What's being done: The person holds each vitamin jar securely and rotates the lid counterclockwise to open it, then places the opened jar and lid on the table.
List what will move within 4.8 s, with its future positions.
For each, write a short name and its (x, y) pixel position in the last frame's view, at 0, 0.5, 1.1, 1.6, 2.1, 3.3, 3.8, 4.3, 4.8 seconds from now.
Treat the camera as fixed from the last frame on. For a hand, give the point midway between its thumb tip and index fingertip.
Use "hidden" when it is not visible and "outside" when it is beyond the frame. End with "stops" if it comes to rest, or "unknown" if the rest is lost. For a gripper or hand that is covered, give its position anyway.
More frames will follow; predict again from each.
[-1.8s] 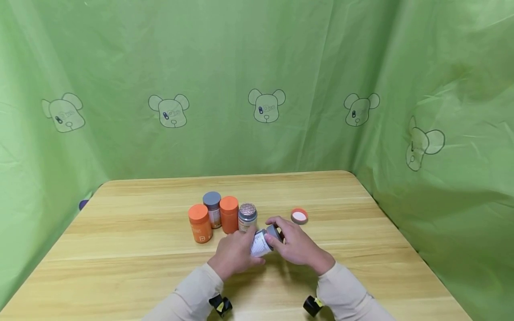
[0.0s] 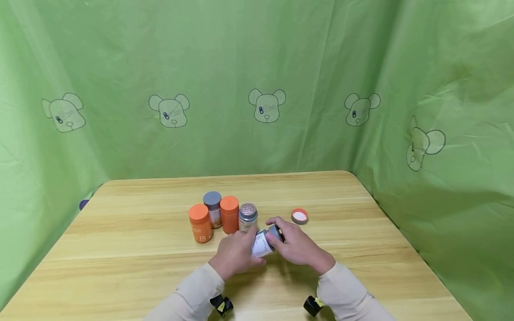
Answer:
gray vitamin jar with white label: (260, 244) (260, 245) (260, 245) (261, 244) (261, 244) (256, 240) (253, 241) (250, 238) (245, 233)
gray lid with orange and white interior: (275, 235) (275, 235) (275, 234) (276, 234) (276, 234) (286, 228) (294, 235) (298, 234) (297, 227)
left hand: (274, 247) (274, 246) (274, 246) (274, 246) (274, 246) (270, 241) (266, 241) (262, 239) (256, 237)
right hand: (278, 228) (278, 229) (276, 228) (278, 228) (278, 228) (289, 225) (308, 238) (312, 238) (313, 232)

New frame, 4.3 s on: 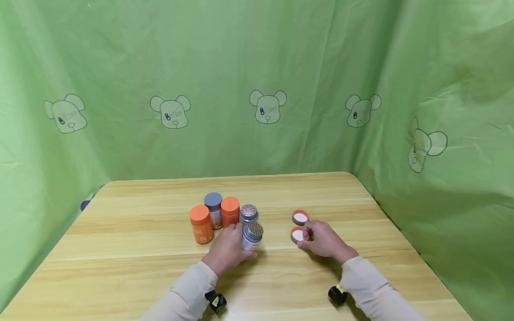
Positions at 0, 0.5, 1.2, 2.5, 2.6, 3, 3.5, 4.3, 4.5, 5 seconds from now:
gray vitamin jar with white label: (251, 239) (245, 234) (241, 233) (239, 227) stops
gray lid with orange and white interior: (299, 235) (298, 228) stops
orange vitamin jar with orange lid: (202, 225) (202, 225) (202, 225) (203, 226) (204, 227) (217, 229) (250, 241) (264, 243) stops
left hand: (263, 241) (257, 238) (251, 235) (220, 224) (221, 224) (237, 226) (269, 241) (279, 245) stops
right hand: (313, 239) (314, 233) (313, 228) (297, 230) (297, 231) (291, 228) (283, 217) (280, 233) (279, 232) (277, 229)

